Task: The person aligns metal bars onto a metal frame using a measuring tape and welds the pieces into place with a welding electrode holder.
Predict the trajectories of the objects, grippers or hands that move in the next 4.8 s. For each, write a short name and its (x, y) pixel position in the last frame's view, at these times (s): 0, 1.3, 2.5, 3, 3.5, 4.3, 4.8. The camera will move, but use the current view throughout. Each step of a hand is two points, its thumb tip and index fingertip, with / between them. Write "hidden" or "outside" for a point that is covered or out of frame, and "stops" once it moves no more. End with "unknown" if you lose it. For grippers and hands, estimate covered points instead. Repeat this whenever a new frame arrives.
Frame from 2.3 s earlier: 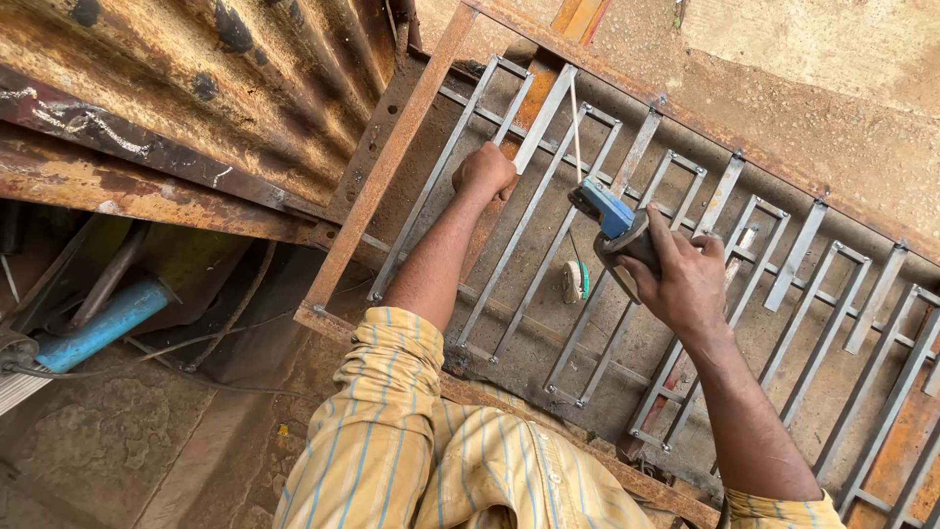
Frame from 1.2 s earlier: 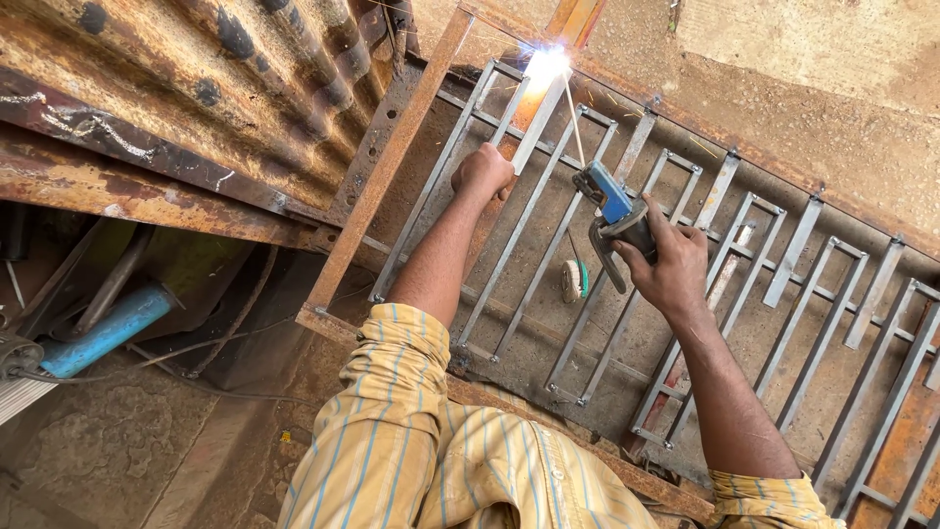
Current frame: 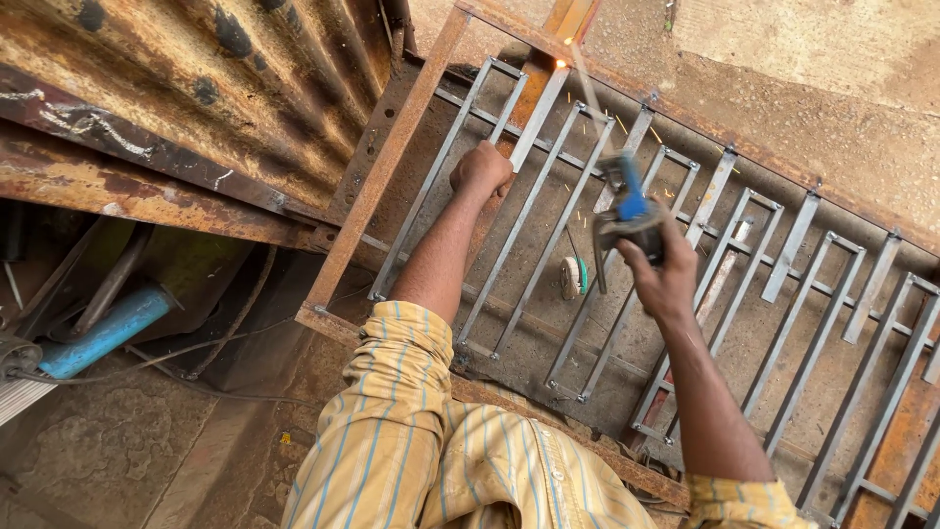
blue and black welding electrode holder: (632, 215) (626, 319) (666, 348) outside outside (888, 223) (888, 223)
left hand: (499, 168)/(489, 166) (500, 166)/(493, 170) (501, 167)/(498, 173) (489, 164)/(490, 173) (463, 237)/(461, 241) unknown
right hand: (620, 240)/(651, 197) (632, 312)/(621, 306) (688, 345)/(658, 325) outside outside outside outside

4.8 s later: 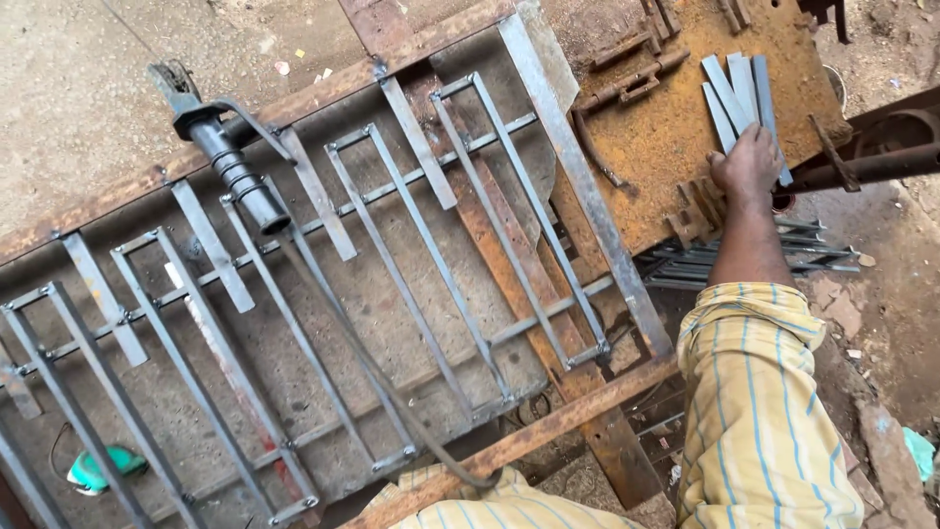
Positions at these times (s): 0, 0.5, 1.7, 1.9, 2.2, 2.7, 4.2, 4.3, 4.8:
bunch of flat steel bars: (743, 109) (766, 110) (501, 196) (551, 168) (452, 203) (401, 252) (382, 433) (405, 418) (454, 381)
short flat steel bar: hidden hidden hidden hidden hidden hidden (390, 446) (378, 443) (198, 515)
right hand: (710, 157)/(759, 119) (750, 159)/(748, 155) (704, 149)/(696, 145) (688, 127)/(674, 124) (756, 175)/(789, 161) (756, 169)/(760, 164) (412, 479)/(415, 412) (427, 458)/(435, 402) (491, 428)/(487, 377)

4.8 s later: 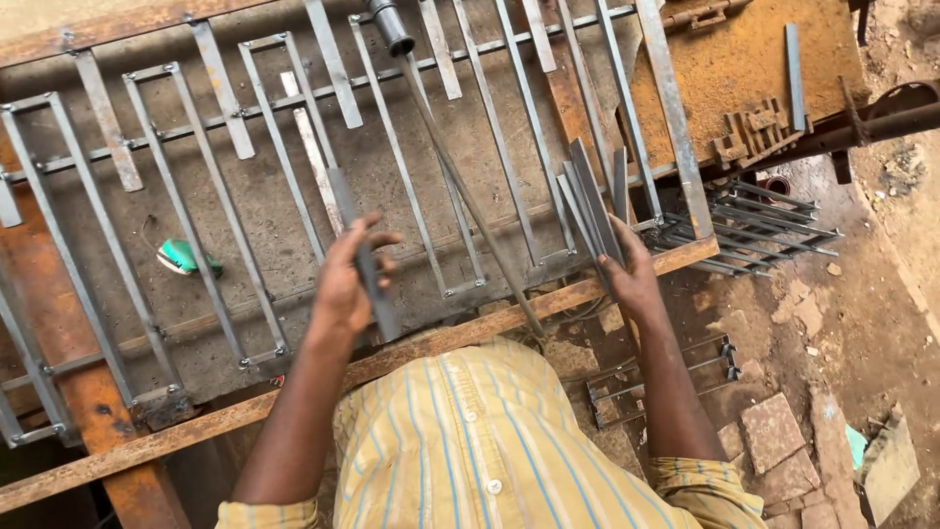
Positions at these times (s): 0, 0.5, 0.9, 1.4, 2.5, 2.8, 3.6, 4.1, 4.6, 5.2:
green and white tape measure: (186, 259) (186, 259) (186, 259) (197, 246) (196, 309) (185, 327) (204, 379) (371, 336) (351, 261) (284, 287)
bunch of flat steel bars: (592, 206) (612, 215) stops
short flat steel bar: (363, 253) (208, 320) (175, 401) (145, 353) (175, 358) (181, 361) (174, 367) (158, 385) (139, 382) (144, 379)
left hand: (356, 223)/(379, 216) (220, 335)/(202, 299) (203, 438)/(177, 402) (168, 398)/(150, 370) (201, 419)/(187, 399) (210, 428)/(202, 411) (198, 434)/(201, 420) (180, 450)/(191, 448) (167, 443)/(176, 438) (166, 440)/(167, 416)
right hand: (601, 262)/(611, 216) (548, 214)/(547, 177) (218, 294)/(181, 256) (194, 250)/(178, 221) (213, 305)/(187, 270) (189, 321)/(175, 293) (215, 380)/(203, 378) (405, 333)/(374, 320) (365, 258)/(360, 251) (307, 287)/(288, 277)

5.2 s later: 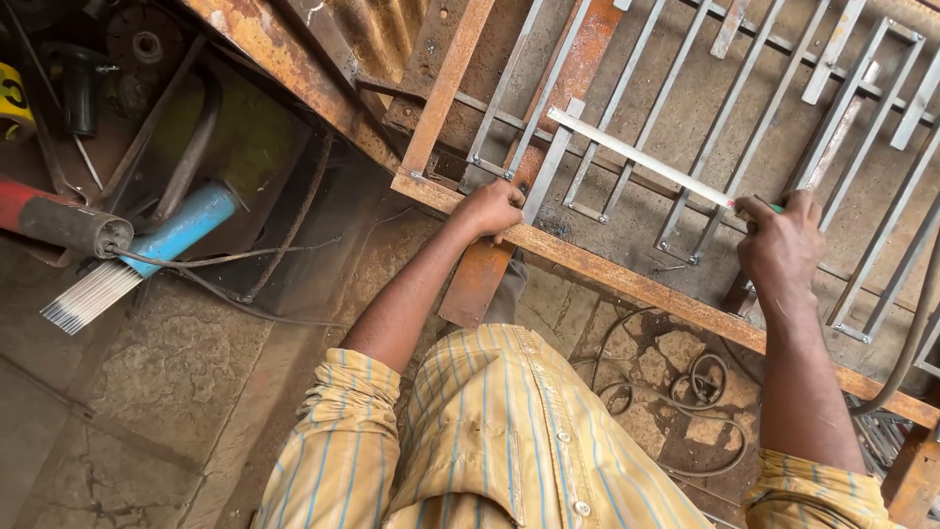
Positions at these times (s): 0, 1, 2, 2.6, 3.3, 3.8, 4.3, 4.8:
blue and black welding electrode holder: hidden hidden hidden outside hidden hidden hidden (784, 417)
green and white tape measure: (761, 213) (727, 271) (766, 253) (765, 189) (770, 128) stops
short flat steel bar: (552, 162) (554, 157) (556, 156) (551, 143) (556, 163) (545, 161) stops
left hand: (516, 218)/(517, 199) (518, 214)/(516, 218) (518, 211)/(517, 216) (520, 193)/(514, 200) (523, 208)/(517, 212) (512, 208)/(510, 214) stops
right hand: (754, 227)/(741, 205) (720, 285)/(705, 267) (752, 266)/(762, 226) (783, 172)/(794, 152) unknown

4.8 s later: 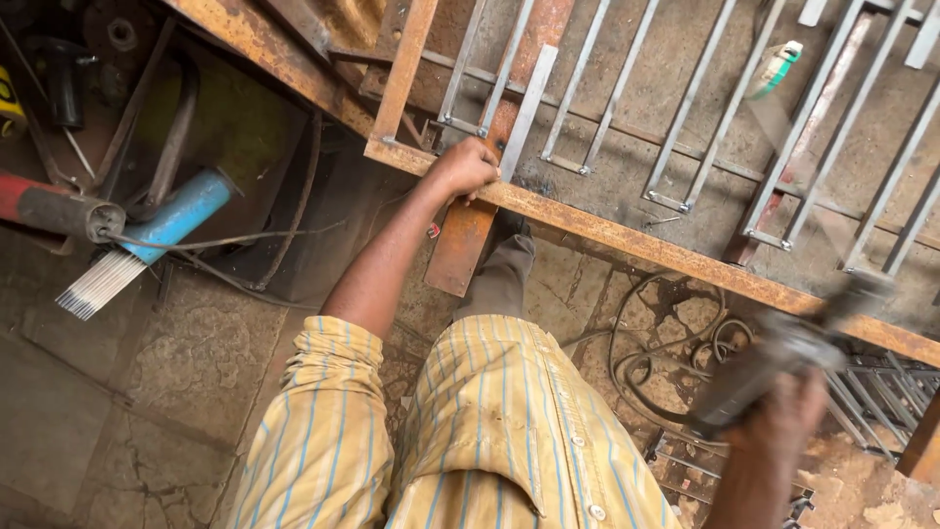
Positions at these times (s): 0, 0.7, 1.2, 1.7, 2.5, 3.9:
blue and black welding electrode holder: (778, 360) (629, 293) (632, 286) (631, 286) (655, 267) outside
short flat steel bar: (527, 113) (520, 112) (520, 114) (515, 123) (521, 110) (596, 117)
left hand: (496, 174)/(495, 173) (491, 174)/(488, 175) (491, 174)/(488, 177) (489, 175)/(489, 174) (493, 169)/(490, 171) (561, 147)/(565, 130)
right hand: (779, 370)/(773, 351) (632, 299)/(634, 280) (633, 289)/(633, 268) (631, 288)/(637, 264) (660, 267)/(655, 252) outside/(934, 142)

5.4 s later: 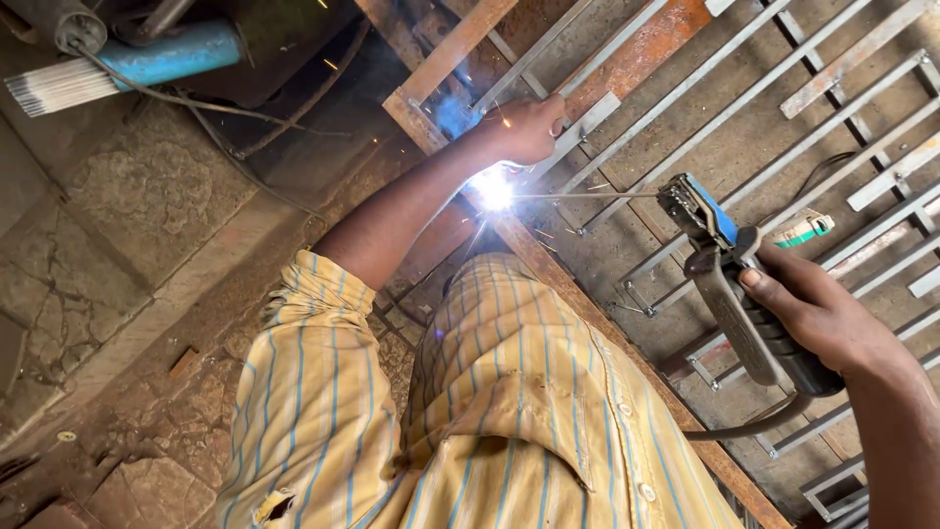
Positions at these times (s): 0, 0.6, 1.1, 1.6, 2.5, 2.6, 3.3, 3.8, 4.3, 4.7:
blue and black welding electrode holder: (734, 291) (746, 288) hidden hidden outside outside outside outside hidden hidden
short flat steel bar: (560, 147) (554, 129) stops
short flat steel bar: hidden hidden hidden hidden hidden hidden outside (874, 300) (678, 198) (708, 197)
left hand: (538, 137)/(549, 124) outside/(523, 16) (419, 4)/(416, 3) (389, 58)/(385, 57) (442, 75)/(441, 80) (475, 67)/(472, 71) (547, 56)/(541, 56) (495, 110)/(496, 107) (566, 236)/(578, 226) (568, 232)/(565, 232)
right hand: (744, 274)/(746, 257) (762, 283)/(740, 265) unknown

